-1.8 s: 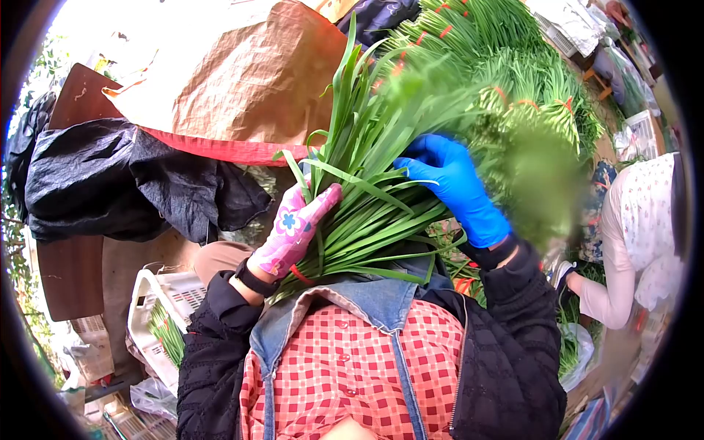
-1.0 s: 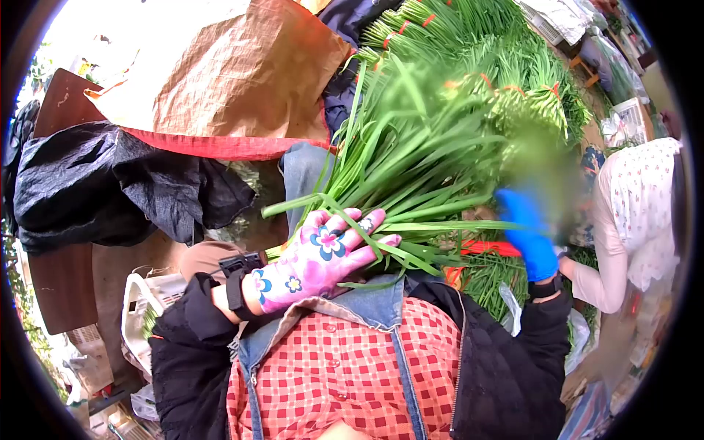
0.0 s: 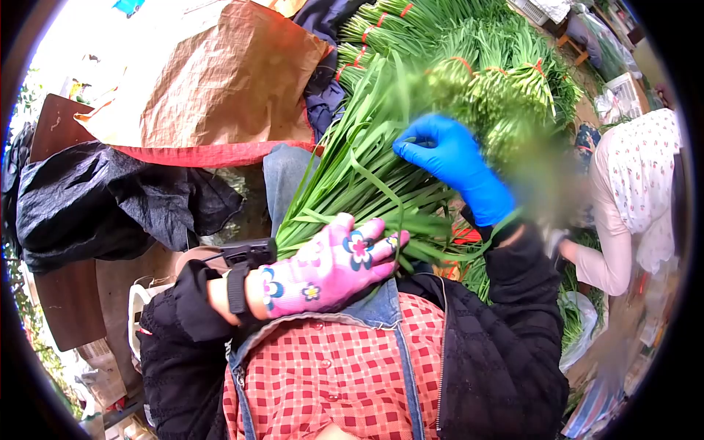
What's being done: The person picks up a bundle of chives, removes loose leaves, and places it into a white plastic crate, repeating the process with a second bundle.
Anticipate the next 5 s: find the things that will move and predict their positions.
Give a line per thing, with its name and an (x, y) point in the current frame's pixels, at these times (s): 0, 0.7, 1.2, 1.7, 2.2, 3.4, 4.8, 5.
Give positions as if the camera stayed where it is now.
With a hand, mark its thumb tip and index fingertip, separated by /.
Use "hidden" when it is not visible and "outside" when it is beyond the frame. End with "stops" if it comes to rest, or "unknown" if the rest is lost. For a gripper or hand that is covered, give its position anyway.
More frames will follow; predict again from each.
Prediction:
chive bundle with red tie: (352, 187) (340, 198) (299, 173) (308, 184) (277, 214) (163, 336) (208, 392) (209, 397)
left hand: (364, 272)/(390, 260) (278, 280)/(261, 215) (231, 225)/(213, 181) (235, 218)/(217, 190) (183, 208)/(184, 199) (140, 402)/(119, 379) (263, 427)/(256, 436) (259, 425)/(254, 433)
right hand: (397, 146)/(404, 142) (488, 168)/(491, 153) (344, 210)/(352, 178) (388, 228)/(387, 209) (469, 109)/(463, 80) (154, 405)/(123, 357) (214, 405)/(216, 417) (211, 410)/(208, 421)

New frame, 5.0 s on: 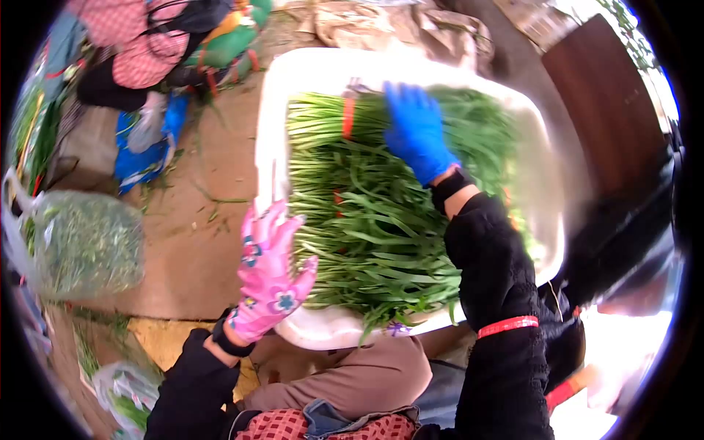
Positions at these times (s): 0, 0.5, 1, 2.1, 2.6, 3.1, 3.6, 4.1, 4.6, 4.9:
left hand: (309, 258)/(299, 220) (303, 251)/(301, 223) (341, 272)/(349, 232) (444, 422)/(449, 405) (437, 420)/(438, 392) (454, 428)/(462, 416) outside unknown
right hand: (396, 120)/(389, 82) (410, 160)/(419, 115) outside outside outside outside outside outside outside outside

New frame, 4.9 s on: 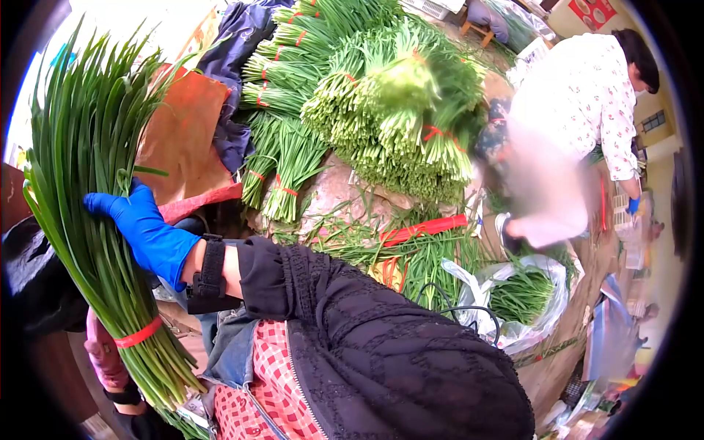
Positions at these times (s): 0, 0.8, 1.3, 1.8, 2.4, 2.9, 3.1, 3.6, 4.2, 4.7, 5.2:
chive bundle with red tie: (97, 220) (128, 218) (189, 208) (197, 204) (102, 193) (154, 134) (173, 143) (229, 158) (247, 169) (262, 177) (262, 177)
chive bundle with red tie: hidden (324, 75) (327, 85) (319, 92) stops
left hand: (88, 336)/(100, 291) (116, 263)/(117, 239) (169, 236)/(169, 222) (179, 256)/(179, 238) (88, 211)/(94, 207) (153, 121)/(157, 118) (181, 138)/(177, 132) (216, 174)/(217, 131) (189, 179)/(184, 156) (159, 197)/(159, 174) (241, 106)/(248, 103)
right hand: (94, 189)/(98, 175) (218, 117)/(232, 114) (315, 96)/(327, 89) (374, 67)/(381, 67) (364, 80)/(371, 81) (359, 85)/(361, 85) (358, 86)/(359, 84) (358, 86)/(360, 88) (348, 92)/(350, 77) (351, 96)/(372, 72) (353, 97)/(371, 76)

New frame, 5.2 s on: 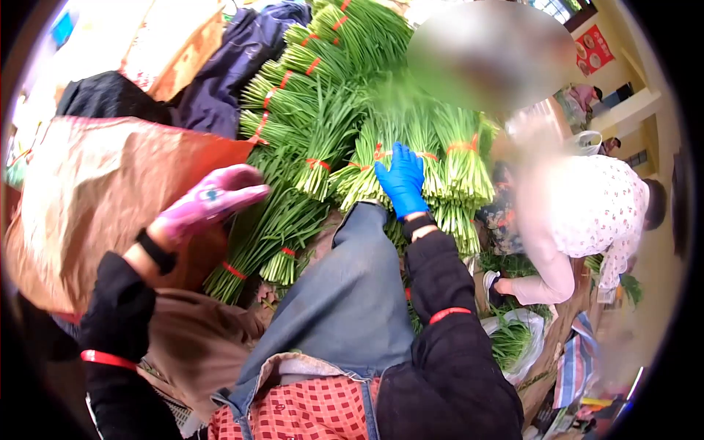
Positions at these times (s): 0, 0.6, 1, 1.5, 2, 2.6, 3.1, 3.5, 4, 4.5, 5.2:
chive bundle with red tie: (327, 137) (327, 137) (327, 137) (327, 137) (327, 137) (327, 137) (327, 137) (327, 137) (328, 138) (328, 107) (473, 82)
chive bundle with red tie: (460, 134) (450, 120) (467, 139) (505, 67) (462, 53) (462, 53) hidden hidden hidden hidden hidden
pair of tied chive bundles: (401, 137) (401, 137) (401, 137) (401, 137) (401, 137) (397, 147) (469, 107) (445, 105) (452, 104) stops
chive bundle with red tie: hidden hidden hidden (451, 168) (451, 168) (451, 168) (451, 168) (451, 168) (451, 168) (441, 172) (501, 66)
left hand: (265, 191)/(269, 178) (382, 166)/(369, 151) (403, 156)/(373, 155) (405, 163)/(380, 150) (404, 157)/(376, 149) (411, 131)/(401, 135) (507, 71)/(507, 95) (439, 114)/(413, 114) (331, 168)/(300, 154) (321, 114)/(317, 116) (499, 66)/(496, 74)
right hand: (376, 163)/(398, 140) (441, 140)/(470, 108) (468, 161)/(495, 154) (519, 89)/(525, 79) (461, 93)/(457, 85) (410, 152)/(437, 150) (507, 91)/(510, 80) (469, 94)/(466, 93) (461, 148)/(476, 132) (435, 191)/(463, 181) (526, 68)/(525, 48)

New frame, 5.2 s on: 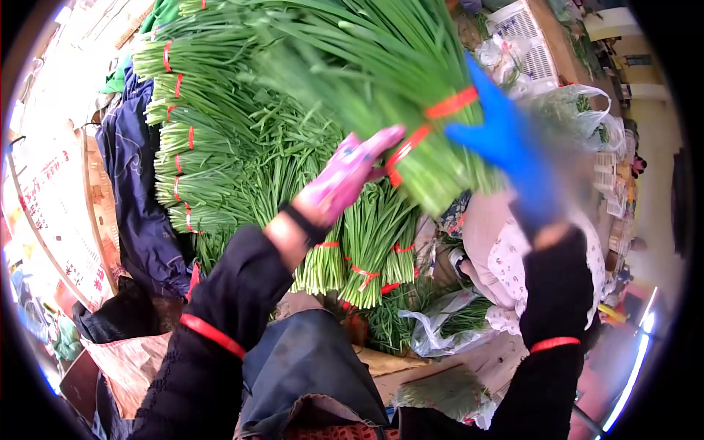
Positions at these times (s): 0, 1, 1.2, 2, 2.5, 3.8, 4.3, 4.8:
chive bundle with red tie: (368, 121) (359, 105) (359, 105) (359, 105) (359, 105) (359, 105) (359, 105) hidden
chive bundle with red tie: (424, 66) (378, 93) (395, 60) (395, 60) (395, 60) (390, 95) (407, 91) (407, 91)
left hand: (388, 139)/(395, 131) (279, 330)/(278, 322) (273, 342)/(273, 332) (256, 361)/(254, 351) (254, 362)/(251, 353) (248, 374)/(247, 367) (250, 371)/(251, 365) (228, 361)/(228, 353)
right hand: (455, 128)/(465, 52) (398, 108)/(385, 75) (390, 118)/(388, 73) (359, 240)/(403, 224) (358, 254)/(399, 238) (390, 138)/(404, 103) (394, 153)/(372, 141) (345, 196)/(326, 175)

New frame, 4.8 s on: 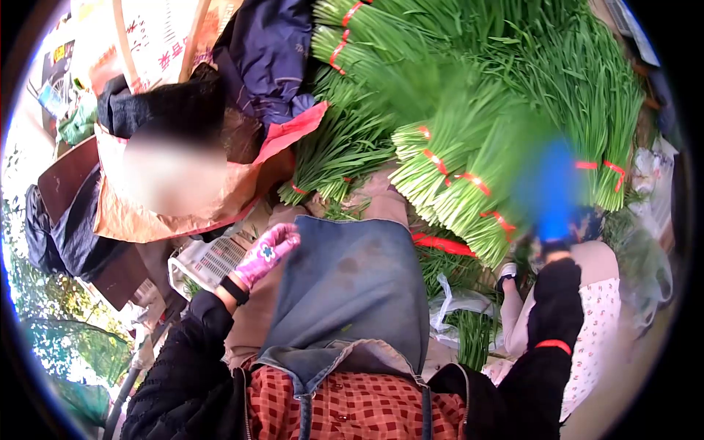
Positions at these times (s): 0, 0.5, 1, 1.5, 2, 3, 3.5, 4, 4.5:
chive bundle with red tie: (324, 154) (324, 154) (336, 157) (288, 156) (289, 209) (329, 330) (317, 289) (318, 276) (323, 276)
brown woven sack with red trim: (181, 192) (184, 173) (225, 161) (216, 184) (190, 193) stops
left hand: (295, 238)/(297, 226) (222, 164)/(211, 146) (216, 152)/(211, 135) (220, 157)/(221, 140) (237, 233)/(255, 229) (306, 370)/(315, 354) (297, 325)/(303, 312) (296, 313)/(302, 298) (296, 312)/(302, 295)
right hand: (539, 172)/(546, 144) (320, 210)/(313, 193) (299, 183)/(296, 174) (283, 176)/(265, 160) (279, 252)/(256, 246) (326, 370)/(334, 365) (344, 328)/(343, 317) (364, 319)/(361, 308) (394, 325)/(394, 316)

